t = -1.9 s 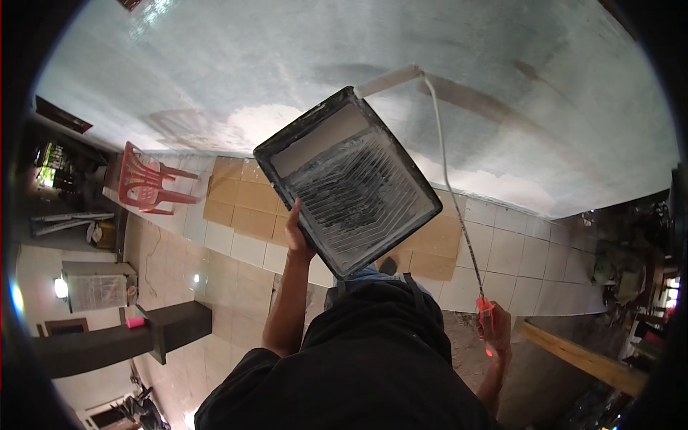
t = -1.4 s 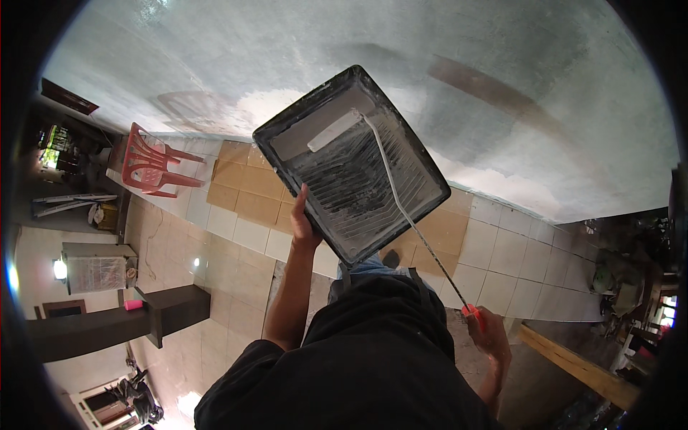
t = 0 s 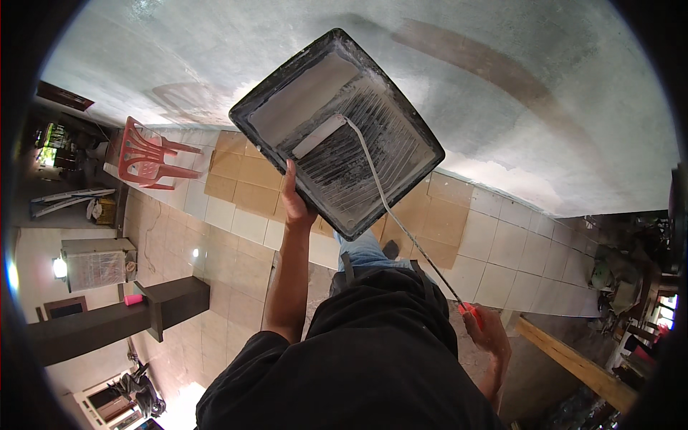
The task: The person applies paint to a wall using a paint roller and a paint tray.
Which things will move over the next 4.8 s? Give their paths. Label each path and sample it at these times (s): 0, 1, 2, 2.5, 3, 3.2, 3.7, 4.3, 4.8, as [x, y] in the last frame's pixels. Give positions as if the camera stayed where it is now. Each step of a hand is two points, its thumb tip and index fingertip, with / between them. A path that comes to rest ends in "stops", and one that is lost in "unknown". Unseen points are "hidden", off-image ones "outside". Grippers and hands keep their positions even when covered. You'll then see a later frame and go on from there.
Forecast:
paint roller with orange handle: [398, 223] [425, 242] [455, 224] [457, 231] [450, 234] [449, 235] [426, 207] [416, 201] [407, 203]
right hand: [464, 315]/[466, 314] [503, 336]/[505, 340] [522, 314]/[526, 331] [522, 314]/[527, 332] [520, 317]/[524, 332] [517, 316]/[522, 332] [493, 297]/[497, 303] [484, 290]/[486, 293] [473, 293]/[475, 298]

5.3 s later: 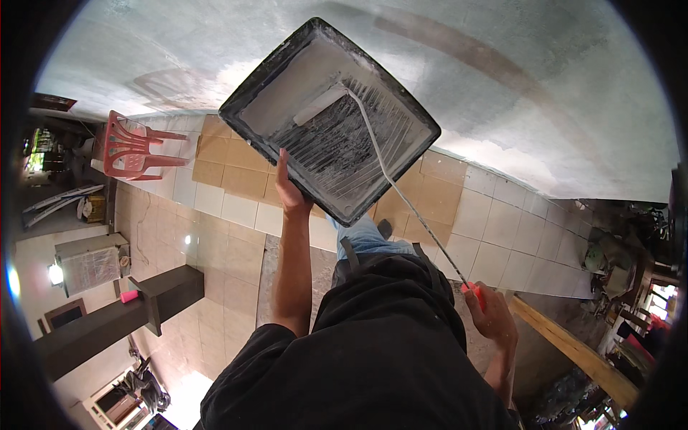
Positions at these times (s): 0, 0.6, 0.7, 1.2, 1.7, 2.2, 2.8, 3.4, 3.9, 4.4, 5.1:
paint roller with orange handle: [400, 193] [430, 214] [432, 217] [442, 232] [440, 227] [440, 225] [449, 224] [434, 197] [424, 205] [395, 210] [392, 212]
right hand: [472, 293]/[475, 295] [504, 320]/[512, 318] [505, 321]/[511, 319] [512, 325]/[518, 334] [511, 321]/[514, 331] [513, 322]/[514, 329] [515, 315]/[516, 328] [500, 292]/[502, 305] [489, 303]/[489, 307] [469, 305]/[474, 305] [469, 306]/[473, 310]

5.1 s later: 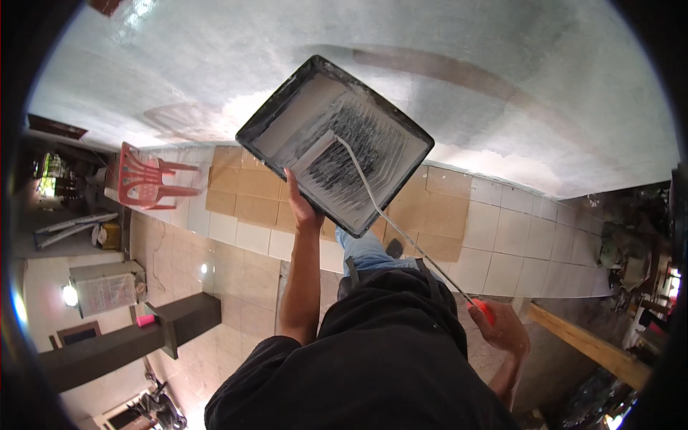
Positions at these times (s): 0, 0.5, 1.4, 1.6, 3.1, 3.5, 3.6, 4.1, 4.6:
black paint tray: [335, 144] [330, 144] [331, 154] [340, 153] hidden [385, 167] [384, 169] [384, 175] [394, 174]
paint roller with orange handle: [394, 227] [406, 204] [527, 139] [530, 123] [538, 126] [543, 123] [542, 122] [546, 117] [554, 99]
right hand: [472, 307]/[478, 312] [468, 294]/[465, 296] [503, 248]/[501, 250] [504, 241]/[511, 244] [530, 231]/[525, 230] [534, 227]/[529, 227] [535, 227]/[530, 228] [539, 224]/[528, 223] [542, 202]/[531, 200]

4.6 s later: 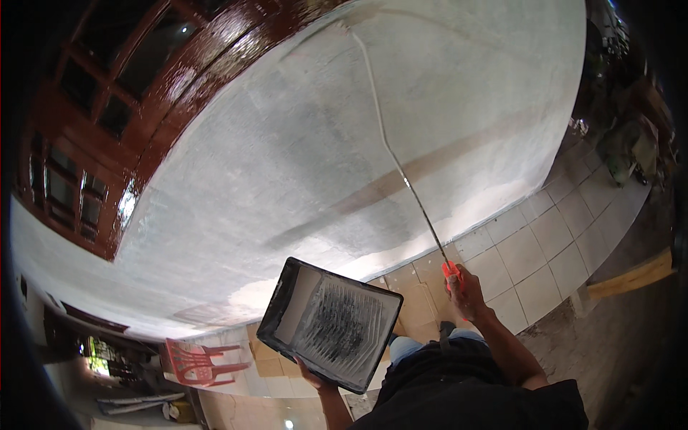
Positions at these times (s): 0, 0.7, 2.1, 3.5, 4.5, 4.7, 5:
paint roller with orange handle: [402, 174] [424, 179] [405, 182] [418, 209] [427, 226] [415, 212] [429, 224]
right hand: [447, 276]/[444, 277] [451, 273]/[446, 277] [441, 286]/[440, 288] [449, 292]/[454, 286] [456, 303]/[460, 299] [448, 298]/[453, 293] [458, 300]/[462, 297]

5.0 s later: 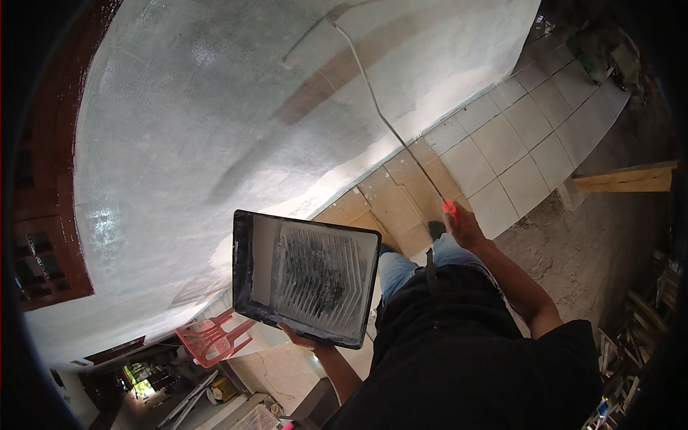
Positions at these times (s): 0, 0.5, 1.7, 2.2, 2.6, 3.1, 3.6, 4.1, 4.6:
paint roller with orange handle: [389, 126] [421, 160] [375, 129] [393, 139] [372, 110] [338, 63] [340, 63] [403, 126] [417, 148]
left hand: [280, 326]/[283, 304] [281, 327]/[285, 307] [277, 333]/[280, 313] [278, 331]/[281, 310] [279, 327]/[283, 306] [284, 322]/[287, 299] [289, 320]/[294, 295] [285, 326]/[288, 305] unknown
right hand: [444, 212]/[447, 207] [467, 229]/[471, 232] [434, 205]/[438, 201] [437, 209]/[440, 205] [434, 196]/[433, 198] [418, 179]/[416, 185] [419, 180]/[417, 188] [450, 198]/[449, 203] [455, 213]/[456, 218]

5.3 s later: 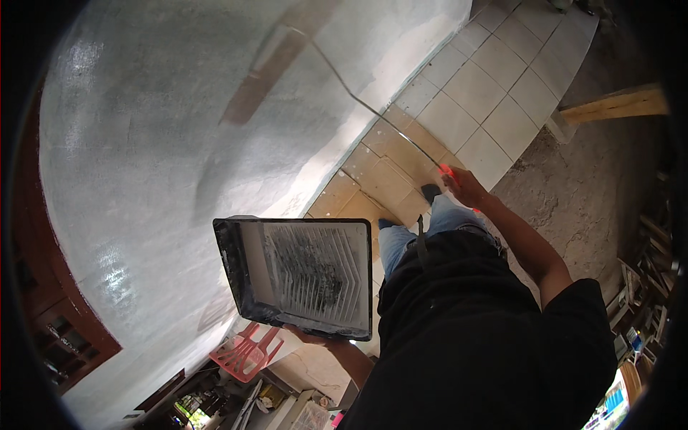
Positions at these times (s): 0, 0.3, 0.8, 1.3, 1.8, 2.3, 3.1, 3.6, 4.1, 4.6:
black paint tray: [300, 277] [297, 278] [300, 273] [300, 274] [300, 273] [306, 273] [313, 265] [317, 263] stops
paint roller with orange handle: [376, 113] [398, 122] [392, 120] [386, 121] [387, 125] [403, 125] [409, 129] [399, 118] [403, 132] [399, 134]
right hand: [442, 176]/[443, 177] [457, 182]/[462, 187] [454, 183]/[458, 187] [453, 185]/[457, 193] [453, 188]/[459, 193] [457, 184]/[465, 196] [462, 178]/[471, 197] [463, 181]/[470, 202] [446, 167]/[458, 187] [440, 157]/[455, 180]

